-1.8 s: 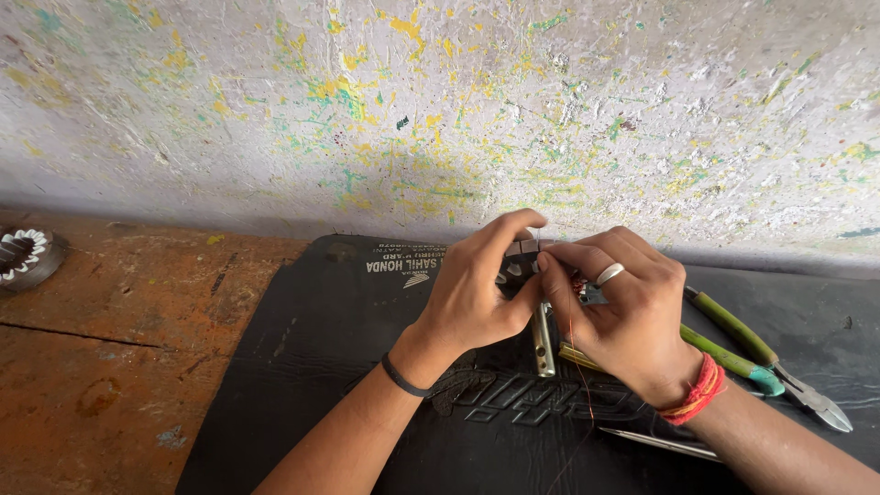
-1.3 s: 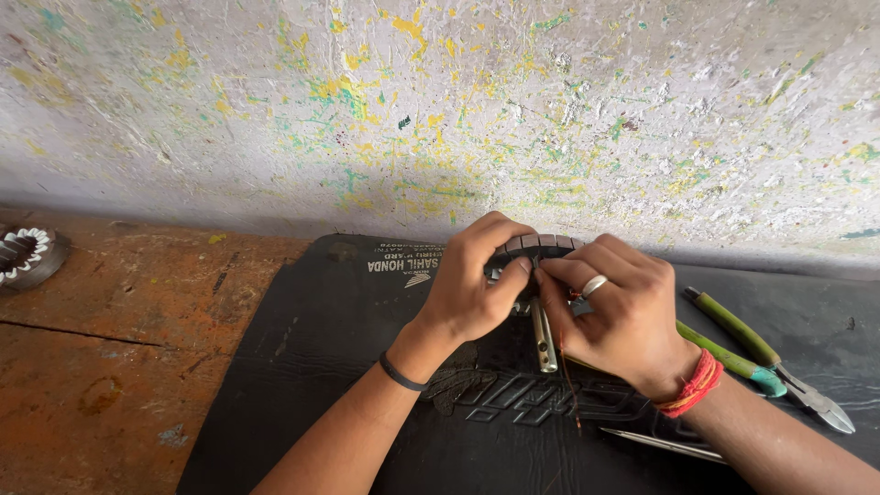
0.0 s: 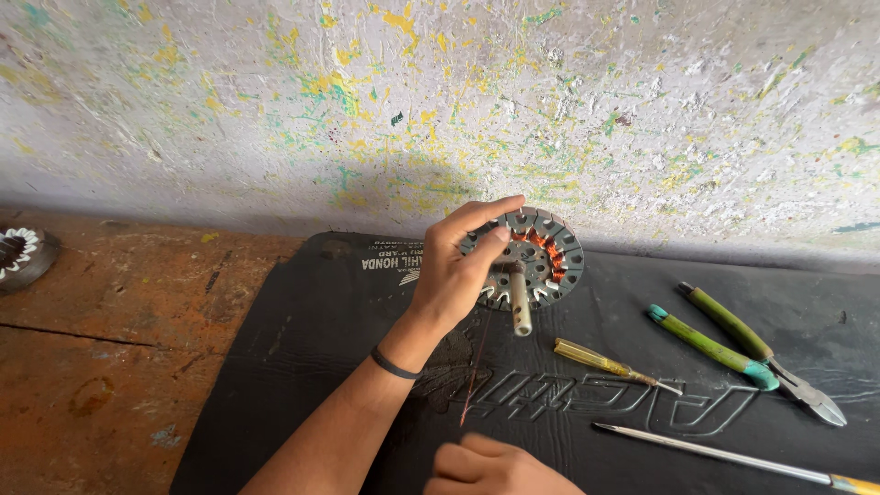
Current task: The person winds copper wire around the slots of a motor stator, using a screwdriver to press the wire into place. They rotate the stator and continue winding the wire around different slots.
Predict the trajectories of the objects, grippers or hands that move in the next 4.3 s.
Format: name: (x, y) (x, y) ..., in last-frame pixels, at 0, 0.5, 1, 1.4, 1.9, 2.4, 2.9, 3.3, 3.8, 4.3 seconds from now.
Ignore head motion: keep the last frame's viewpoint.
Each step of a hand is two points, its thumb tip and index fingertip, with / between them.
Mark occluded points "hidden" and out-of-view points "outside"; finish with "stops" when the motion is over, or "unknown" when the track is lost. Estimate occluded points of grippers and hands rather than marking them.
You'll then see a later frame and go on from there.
motor stator with metal shaft: (523, 260) (514, 257) (512, 258) (517, 263) (525, 266) (539, 277) (536, 275) (527, 271) stops
thin copper wire: (476, 364) (489, 366) (491, 348) (497, 359) (547, 354) (549, 362) (663, 362) (651, 391) (639, 396) (611, 400)
left hand: (503, 233)/(520, 201) (506, 231)/(510, 202) (502, 232)/(506, 203) (497, 234)/(522, 211) (531, 256)/(529, 220) (555, 279)/(558, 240) (552, 279)/(548, 212) (535, 263)/(544, 224) (511, 248)/(530, 231) (510, 250)/(526, 233)
right hand: outside/(456, 494) outside outside (546, 288)/(499, 257) (568, 243)/(558, 234) (566, 227)/(564, 218) (577, 224)/(577, 216) (542, 261)/(542, 245) (532, 271)/(532, 259) (526, 278)/(528, 267)

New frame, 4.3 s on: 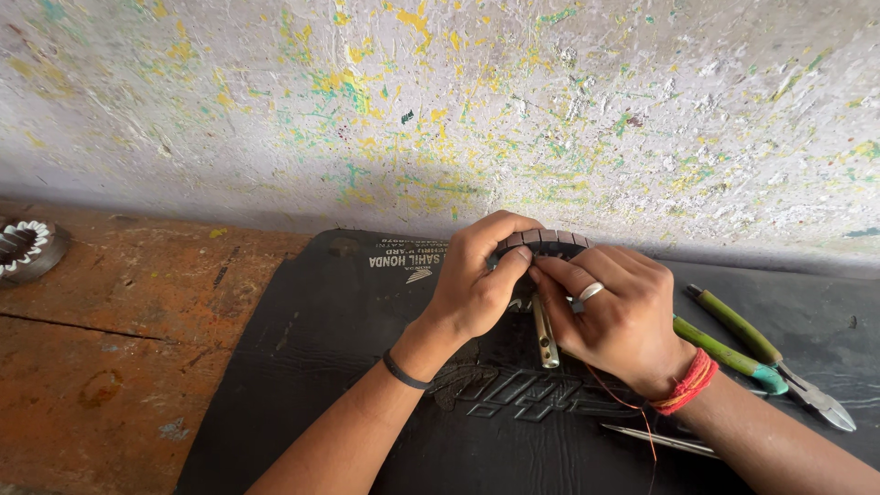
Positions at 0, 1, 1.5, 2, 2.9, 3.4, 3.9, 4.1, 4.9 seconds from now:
motor stator with metal shaft: (538, 268) (539, 261) (540, 263) (536, 261) (552, 267) (543, 278) (521, 277) (518, 282) (503, 289)
thin copper wire: (626, 401) (504, 382) (510, 367) (505, 371) (453, 421) (465, 428) stops
left hand: (525, 250)/(541, 234) (519, 233)/(539, 211) (524, 234)/(542, 221) (535, 231)/(537, 223) (547, 243)/(551, 227) (548, 263)/(542, 211) (629, 382)/(643, 351) (635, 385)/(638, 347) (636, 364)/(629, 352)
right hand: (541, 279)/(543, 267) outside (557, 302)/(532, 280) (557, 316)/(520, 288) (507, 363)/(533, 359) (540, 297)/(535, 219) (531, 329)/(504, 252) (522, 332)/(497, 252) (529, 310)/(486, 257)

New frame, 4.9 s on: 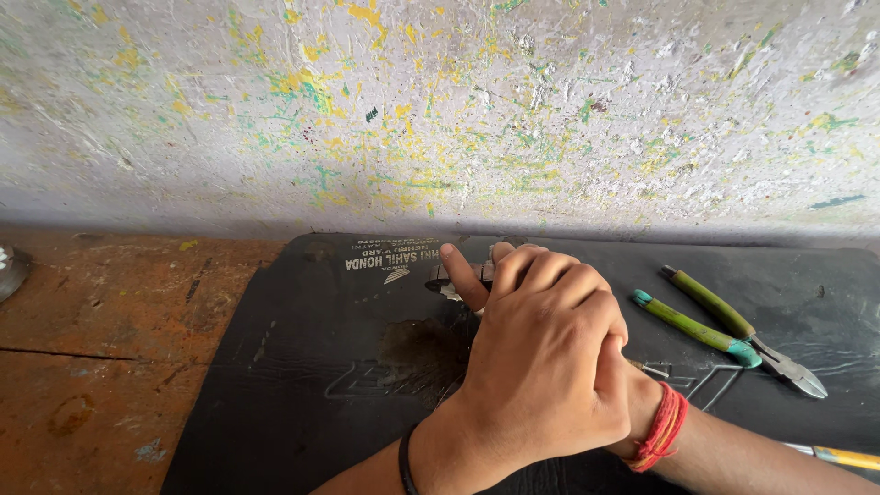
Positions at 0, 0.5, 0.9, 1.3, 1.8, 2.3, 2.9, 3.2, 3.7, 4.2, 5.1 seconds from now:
motor stator with metal shaft: (474, 286) (490, 274) (502, 264) (502, 257) (510, 260) (514, 263) (506, 277) (508, 275) (520, 274) (532, 292) (509, 264)
thin copper wire: (438, 432) (438, 432) (438, 432) (481, 387) (608, 355) (599, 336) (603, 355) (598, 353) (623, 331) (565, 354) (557, 379)
left hand: (607, 354)/(599, 343) (518, 250)/(531, 246) (467, 212)/(488, 215) (490, 227)/(501, 194) (507, 248)/(501, 208) (488, 227)/(489, 207) (491, 230)/(490, 257) (458, 233)/(462, 196) (524, 278)/(521, 205) (548, 303)/(551, 274) (512, 270)/(505, 232)
right hand: (502, 305)/(454, 254) (495, 315)/(459, 258) (518, 272)/(483, 230) (518, 280)/(504, 260) (545, 230)/(532, 228) (554, 206)/(545, 208) (529, 235)/(526, 226) (532, 233)/(525, 225) (544, 230)/(532, 229) (550, 216)/(544, 216) (517, 270)/(516, 259)

